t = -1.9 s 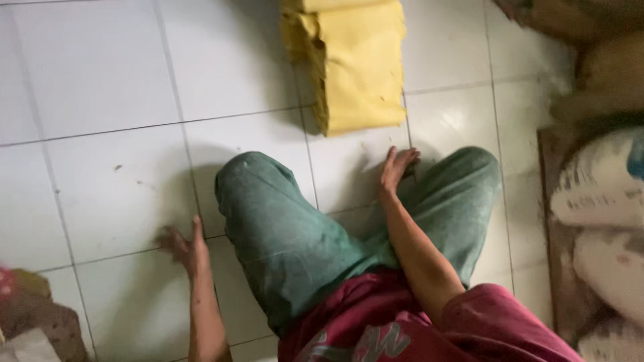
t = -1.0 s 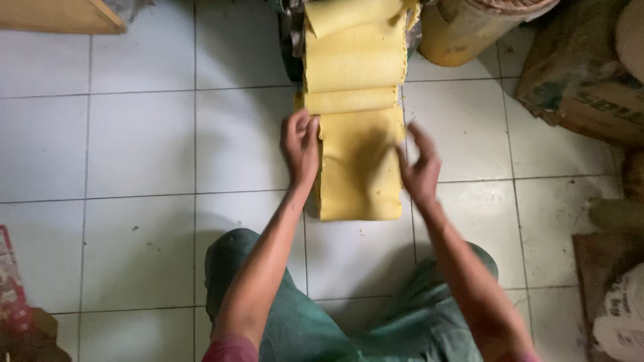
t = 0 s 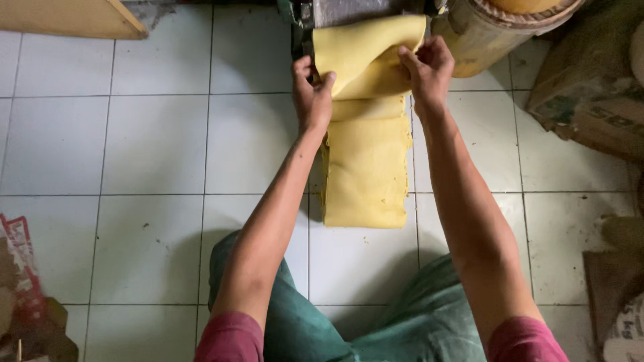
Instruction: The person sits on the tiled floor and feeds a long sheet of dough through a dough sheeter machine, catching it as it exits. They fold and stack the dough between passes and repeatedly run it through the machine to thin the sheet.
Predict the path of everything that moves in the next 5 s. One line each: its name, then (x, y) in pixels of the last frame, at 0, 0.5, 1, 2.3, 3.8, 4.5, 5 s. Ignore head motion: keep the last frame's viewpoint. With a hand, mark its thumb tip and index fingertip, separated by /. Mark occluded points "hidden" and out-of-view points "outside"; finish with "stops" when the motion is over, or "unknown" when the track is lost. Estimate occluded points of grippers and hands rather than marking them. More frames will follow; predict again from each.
long yellow dough sheet: (367, 116) (371, 134) (371, 134) (371, 134) (371, 134) (366, 128) (366, 120)
left hand: (333, 73)/(315, 57) outside outside outside outside/(288, 4) (331, 88)/(320, 63) (341, 57)/(341, 44)
right hand: (401, 41)/(413, 44) (410, 119)/(410, 112) (418, 215)/(418, 208) (397, 209)/(400, 202) outside (388, 118)/(392, 97) (426, 67)/(422, 44)

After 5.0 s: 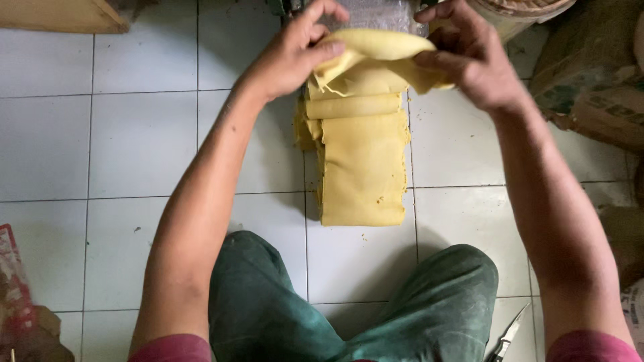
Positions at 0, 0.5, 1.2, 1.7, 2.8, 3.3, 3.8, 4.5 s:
long yellow dough sheet: (364, 119) (360, 135) (362, 133) (359, 134) hidden hidden (358, 104) (359, 128)
left hand: (335, 51)/(336, 37) (339, 117)/(331, 77) (327, 55)/(326, 48) (321, 104)/(322, 85) unknown
right hand: (425, 61)/(421, 36) (391, 125)/(394, 72) (406, 58)/(409, 59) (400, 98)/(398, 73) unknown

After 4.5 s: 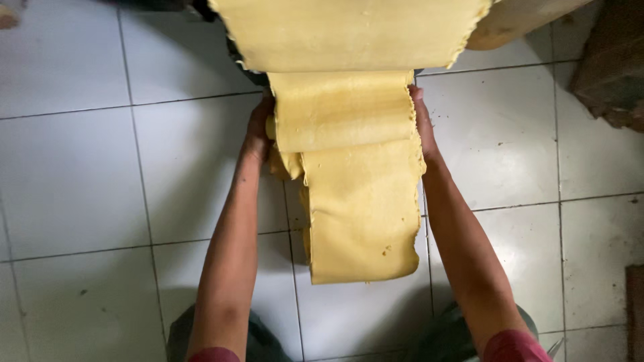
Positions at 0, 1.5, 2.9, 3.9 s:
long yellow dough sheet: (352, 136) (338, 184) (309, 154) (349, 154)
left hand: (269, 95)/(288, 92) (268, 229)/(268, 223) (286, 226)/(292, 210) (296, 183)/(302, 169)
right hand: (422, 91)/(396, 82) (396, 226)/(401, 223) (331, 104)/(326, 86) (404, 209)/(394, 184)

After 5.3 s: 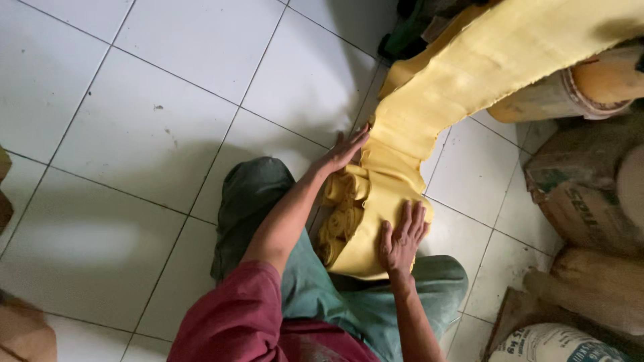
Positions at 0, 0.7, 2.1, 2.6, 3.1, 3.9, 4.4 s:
long yellow dough sheet: (402, 151) (402, 135) (404, 153) (401, 140) (413, 140) (403, 160) (404, 151)
left hand: (372, 139)/(376, 124) (389, 220)/(386, 180) (441, 109)/(433, 98) (389, 197)/(383, 171) (373, 225)/(375, 191) (368, 225)/(370, 192) (378, 197)/(374, 167)
right hand: (386, 222)/(409, 203) (390, 218)/(411, 200) (391, 227)/(413, 208) (389, 223)/(411, 205) (379, 216)/(403, 199) (375, 217)/(400, 199) (407, 200)/(422, 191)

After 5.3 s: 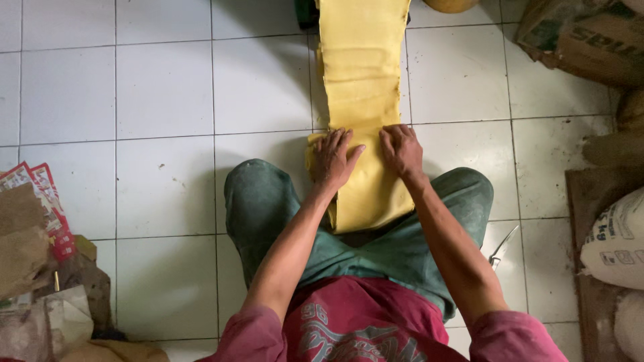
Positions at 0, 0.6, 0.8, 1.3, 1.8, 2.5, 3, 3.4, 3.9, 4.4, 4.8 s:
long yellow dough sheet: (364, 116) (368, 120) (368, 120) (369, 128) (373, 132) (377, 91) (371, 113) (376, 135) (380, 141) stops
left hand: (362, 149)/(350, 131) (312, 130)/(311, 121) (309, 120)/(302, 106) (338, 132)/(336, 123) (322, 119)/(334, 123) (353, 153)/(358, 136) (323, 171)/(311, 160) (331, 210)/(337, 210) (325, 209)/(344, 214) (320, 199)/(333, 197) (329, 194)/(341, 196)
right hand: (383, 133)/(385, 130) (412, 131)/(415, 120) (424, 130)/(428, 121) (374, 127)/(376, 106) (406, 137)/(393, 140) (401, 152)/(396, 146) (408, 150)/(426, 130) (390, 192)/(405, 165) (405, 178)/(428, 157) (424, 173)/(413, 173) (426, 173)/(409, 178)

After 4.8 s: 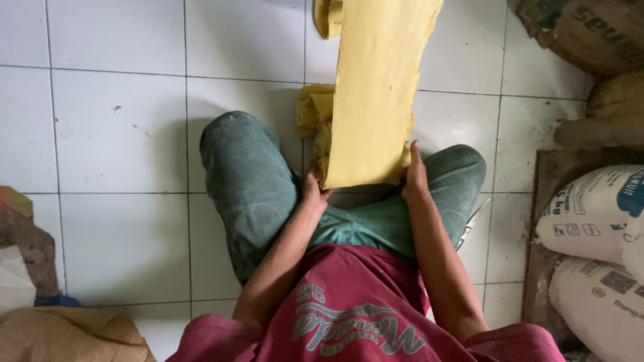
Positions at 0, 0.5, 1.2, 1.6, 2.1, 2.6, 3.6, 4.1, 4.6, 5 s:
long yellow dough sheet: (374, 99) (375, 98) (390, 90) (393, 83) (392, 88) (388, 84) (375, 46) (376, 46) (375, 43) (381, 36)
left hand: (313, 156)/(325, 159) (297, 157)/(323, 161) (318, 152)/(337, 146) (312, 159)/(344, 152) (303, 157)/(339, 148) (337, 166)/(347, 168) (342, 144)/(337, 144) (369, 116)/(362, 84) (356, 139)/(353, 116) (355, 143)/(352, 120)
right hand: (416, 142)/(395, 145) (427, 144)/(409, 151) (432, 142)/(413, 134) (441, 142)/(418, 134) (427, 136)/(415, 148) (390, 148)/(430, 114) (363, 125)/(381, 95) (360, 138)/(379, 107) (380, 94)/(394, 67) (374, 108)/(390, 74)

